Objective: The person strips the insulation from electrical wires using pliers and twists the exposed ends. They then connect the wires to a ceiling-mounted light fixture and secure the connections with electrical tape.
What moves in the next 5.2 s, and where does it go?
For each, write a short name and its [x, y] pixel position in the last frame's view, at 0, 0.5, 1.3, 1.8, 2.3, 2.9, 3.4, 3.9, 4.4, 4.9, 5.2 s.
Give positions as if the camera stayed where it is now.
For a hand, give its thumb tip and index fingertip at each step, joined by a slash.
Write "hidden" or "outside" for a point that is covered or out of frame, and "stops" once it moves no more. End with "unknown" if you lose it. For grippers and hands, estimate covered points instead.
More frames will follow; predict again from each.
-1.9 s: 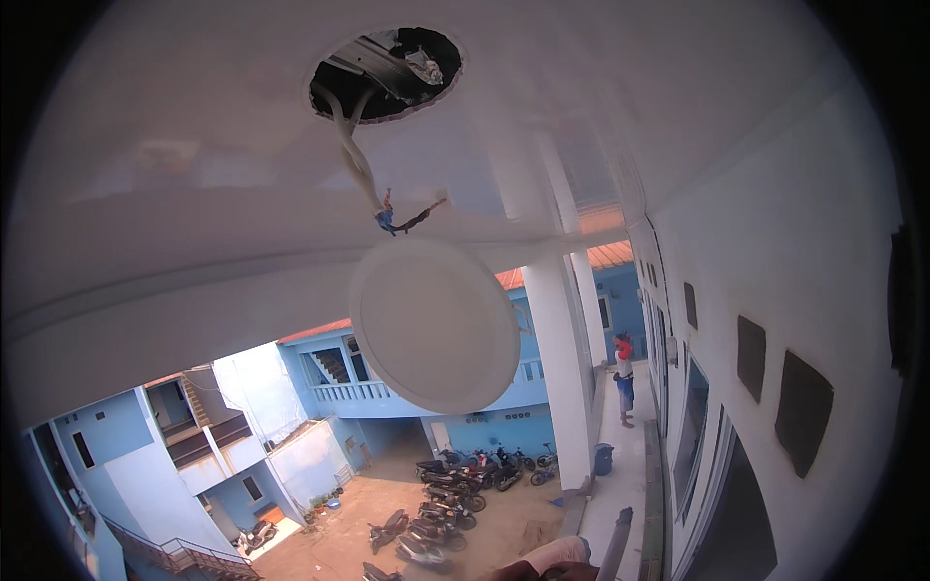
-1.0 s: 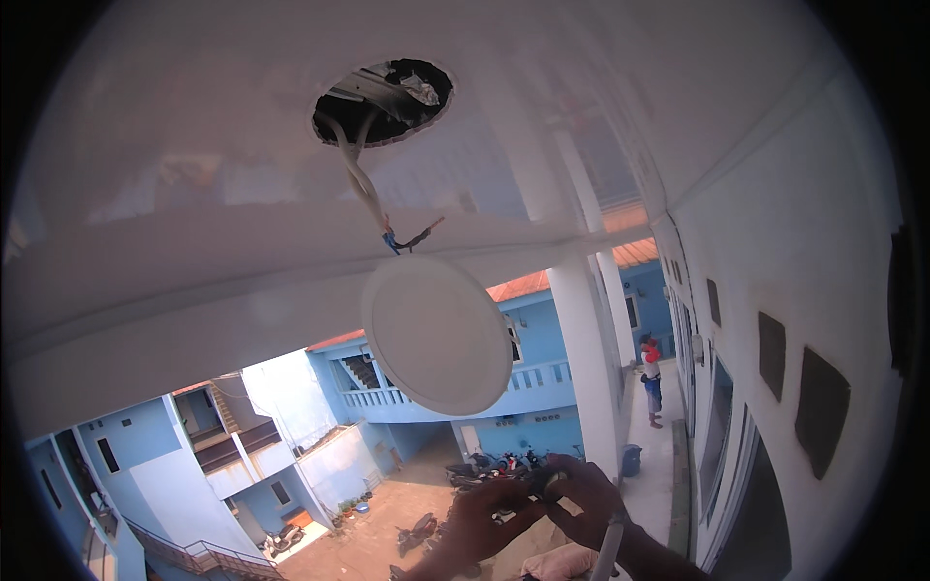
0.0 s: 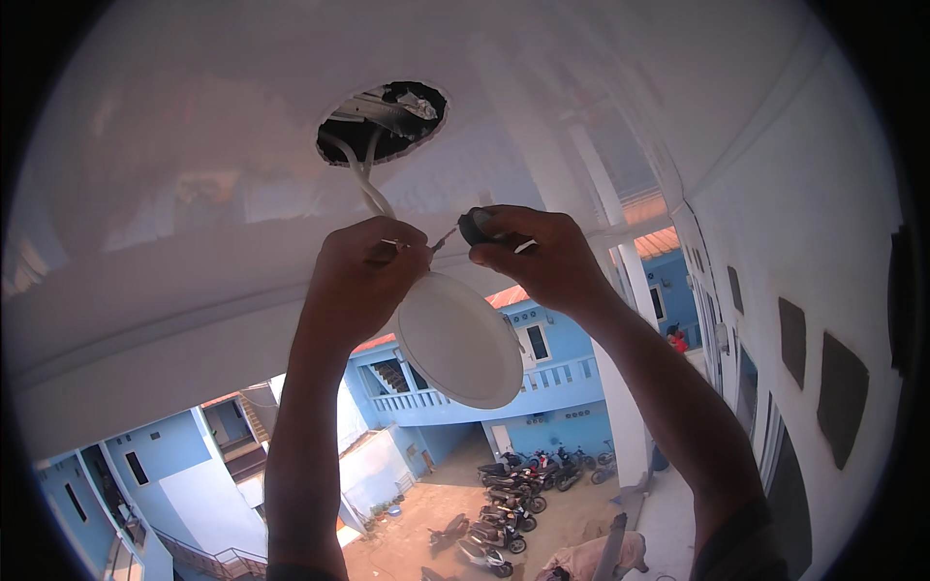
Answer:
black electrical tape roll: [475, 227] [451, 230] [451, 256] [429, 220] [459, 259] [459, 257] [464, 239] [460, 237] [471, 245] [482, 245] [472, 209]
round white ceiling light fixture: [458, 340] [448, 341] [435, 340] [447, 344] [437, 340] [441, 341] [444, 337] [440, 336] stops
right hand: [477, 258]/[480, 233] [453, 261]/[452, 242] [460, 291]/[453, 271] [451, 223]/[428, 214] [467, 277]/[462, 256] [470, 269]/[464, 255] [481, 262]/[478, 242] [471, 257]/[471, 239] [471, 262]/[477, 248] [468, 258]/[473, 243] [483, 246]/[479, 227]

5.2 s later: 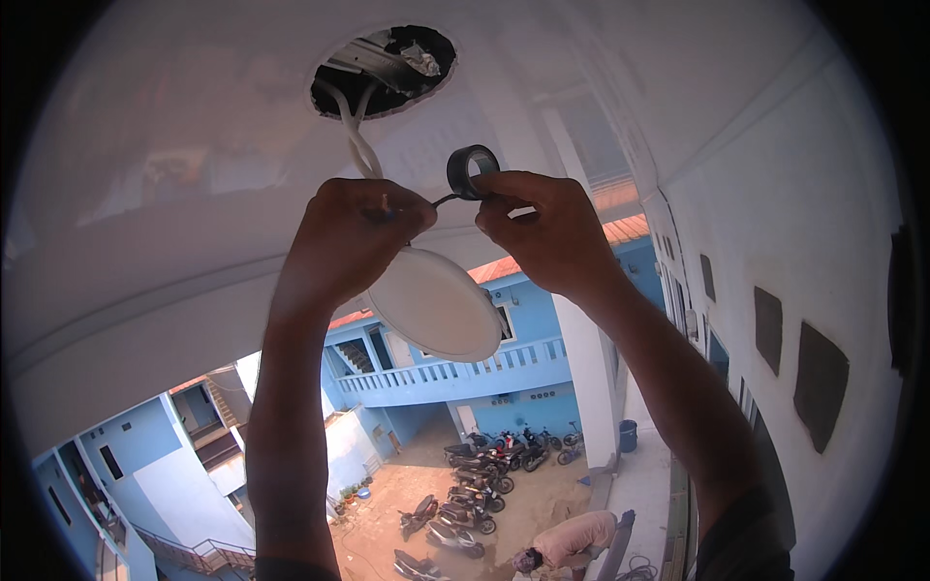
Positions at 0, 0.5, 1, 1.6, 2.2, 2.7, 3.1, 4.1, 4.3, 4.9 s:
black electrical tape roll: [472, 171] [428, 176] [468, 206] [462, 206] [449, 226] [429, 176] [449, 220] [419, 167] [419, 162] [475, 205]
round white ceiling light fixture: [433, 304] [432, 304] [431, 300] [435, 291] [433, 298] [443, 296] [435, 296] [445, 301] [458, 292] [447, 295]
twisted white electrical cables with spliced ends: [369, 167] [372, 167] [372, 162] [368, 158] [367, 159] [368, 150] [364, 153] [356, 134] [354, 134] [367, 153]
left hand: [425, 217]/[417, 211] [424, 218]/[414, 217] [424, 215]/[417, 215] [421, 212]/[414, 209] [421, 213]/[409, 210] [419, 212]/[410, 208] [419, 210]/[409, 207] [413, 211]/[398, 181] [425, 207]/[398, 181] [429, 204]/[427, 202]
right hand: [483, 210]/[477, 190] [437, 176]/[432, 175] [455, 185]/[438, 187] [436, 184]/[436, 181] [456, 244]/[465, 245] [444, 201]/[435, 193] [463, 235]/[456, 231] [443, 201]/[431, 172] [439, 194]/[432, 167] [461, 184]/[445, 183]

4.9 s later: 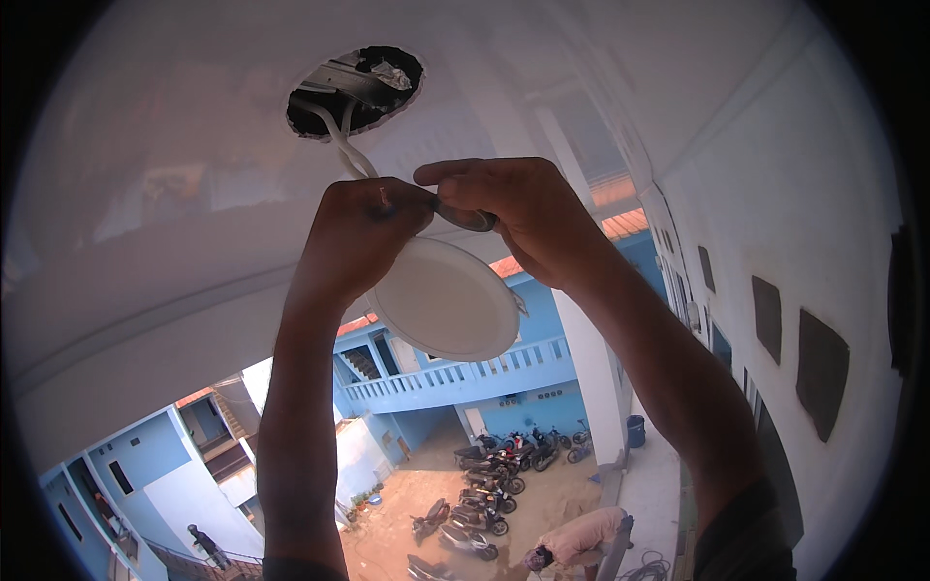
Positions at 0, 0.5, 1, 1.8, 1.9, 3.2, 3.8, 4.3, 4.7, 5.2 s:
black electrical tape roll: [465, 214] [454, 216] [439, 186] [462, 206] [460, 207] hidden hidden hidden [597, 524] [591, 526]
round white ceiling light fixture: [443, 299] [431, 303] [438, 304] [442, 303] [440, 303] [435, 310] [423, 318] [411, 309] stops
twisted white electrical cables with spliced ends: [362, 168] [356, 172] [359, 180] [360, 185] [359, 187] [351, 177] stops
left hand: [422, 214]/[421, 212] [416, 218]/[413, 217] [419, 219]/[420, 217] [423, 215]/[423, 213] [421, 216]/[423, 214] [413, 219]/[412, 218] [385, 222]/[395, 215] [413, 498]/[409, 467] [585, 535]/[587, 510] [578, 532]/[585, 513]
right hand: [450, 195]/[436, 194] [461, 223]/[451, 201] [450, 217]/[452, 204] [443, 220]/[452, 197] [439, 221]/[452, 202] [438, 205]/[419, 193] [401, 212]/[426, 232] [607, 342]/[622, 381] [588, 541]/[586, 517] [591, 543]/[583, 531]

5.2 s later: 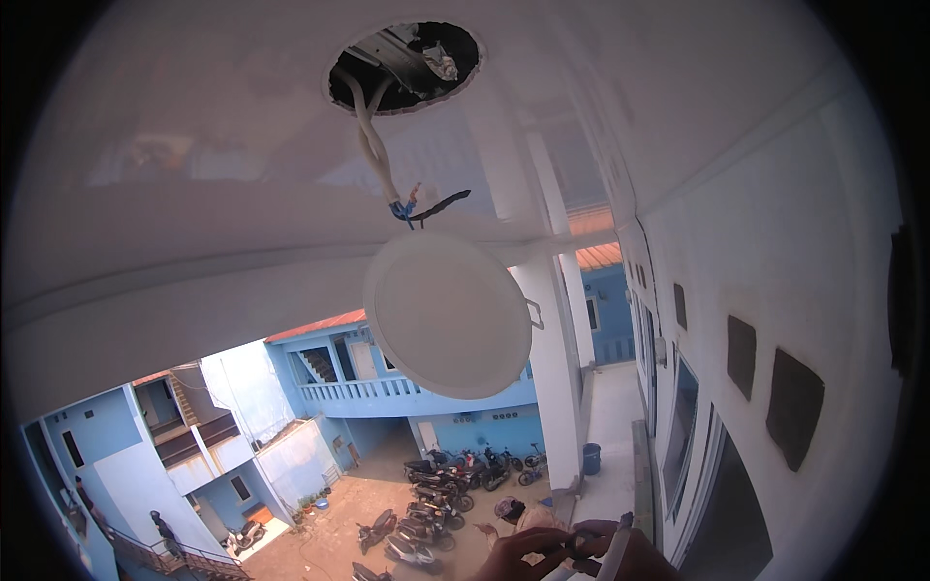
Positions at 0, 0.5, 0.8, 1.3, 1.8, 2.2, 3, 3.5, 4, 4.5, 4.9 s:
black electrical tape roll: [577, 546] [565, 539] [555, 523] [575, 217] [465, 186] [438, 167] [471, 180] [438, 149] [474, 151] [473, 138] [321, 118]
round white ceiling light fixture: [448, 314] [448, 314] [448, 314] [448, 314] [458, 300] [444, 306] [462, 303] [482, 275] [470, 238] [458, 237] [310, 252]
twisted white electrical cables with spliced ends: [381, 164] [381, 164] [381, 164] [381, 164] [378, 159] [376, 151] [388, 150] [401, 147] [403, 134] [384, 127] [262, 136]
left hand: [562, 552]/[570, 533] [548, 541]/[550, 534] [537, 518]/[533, 512] [390, 238]/[379, 208] [420, 196]/[418, 197] [406, 200]/[399, 177] [429, 199]/[435, 190] [444, 185]/[439, 186] [443, 163]/[446, 158] [430, 157]/[432, 154] [298, 159]/[311, 155]
right hand: [578, 562]/[571, 551] [558, 559]/[556, 544] [547, 551]/[546, 538] [587, 264]/[588, 239] [472, 211]/[461, 198] [463, 192]/[442, 179] [496, 202]/[477, 197] [458, 152]/[435, 140] [486, 157]/[479, 149] [469, 145]/[462, 135] [342, 142]/[333, 122]

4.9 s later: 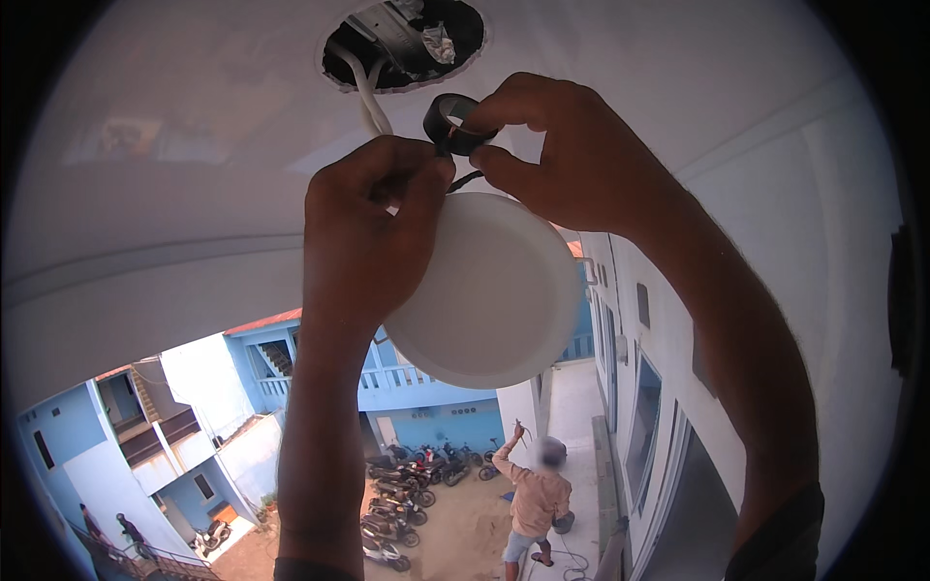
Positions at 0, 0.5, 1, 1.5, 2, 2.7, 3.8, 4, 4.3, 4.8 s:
black electrical tape roll: [458, 123] [366, 146] [486, 190] [548, 132] [534, 136] hidden [611, 149] [624, 109] [657, 55] [709, 72]
round white ceiling light fixture: [480, 289] [364, 322] [465, 317] [518, 248] [517, 220] [546, 221] [587, 249] [637, 210] [696, 143] [709, 119]
twisted white electrical cables with spliced ends: [379, 125] [260, 148] [376, 164] [449, 121] [468, 122] [496, 115] [525, 106] [583, 76] [643, 31] [668, 36]
left hand: [436, 168]/[437, 163] [313, 190]/[330, 178] [430, 209]/[436, 199] [493, 161]/[492, 156] [500, 152]/[496, 150] [527, 147]/[525, 144] [564, 150]/[552, 146] [608, 115]/[589, 105] [666, 63]/[648, 63] [680, 65]/[673, 57]
right hand: [488, 160]/[468, 131] [377, 162]/[370, 138] [460, 181]/[440, 160] [554, 87]/[514, 103] [522, 149]/[532, 143] [548, 138]/[536, 130] [610, 165]/[595, 152] [623, 97]/[602, 91] [676, 77]/[658, 66] [713, 76]/[703, 75]

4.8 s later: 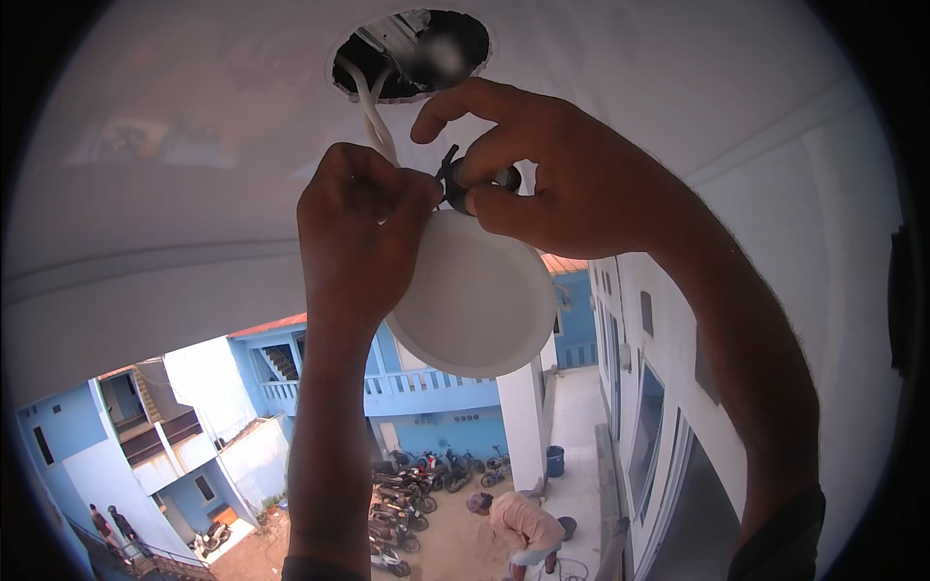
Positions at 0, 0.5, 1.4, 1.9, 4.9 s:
black electrical tape roll: [481, 184] [376, 208] [303, 241] [334, 249] outside
round white ceiling light fixture: [468, 290] [429, 347] [376, 360] [348, 359] hidden
twisted white electrical cables with spliced ends: [384, 142] [334, 207] [275, 209] [272, 218] hidden
left hand: [422, 189]/[399, 182] [384, 247]/[347, 242] [318, 261]/[298, 256] [309, 260]/[318, 249] unknown
right hand: [481, 197]/[470, 195] [408, 238]/[396, 219] [330, 251]/[315, 232] [303, 254]/[316, 252] outside

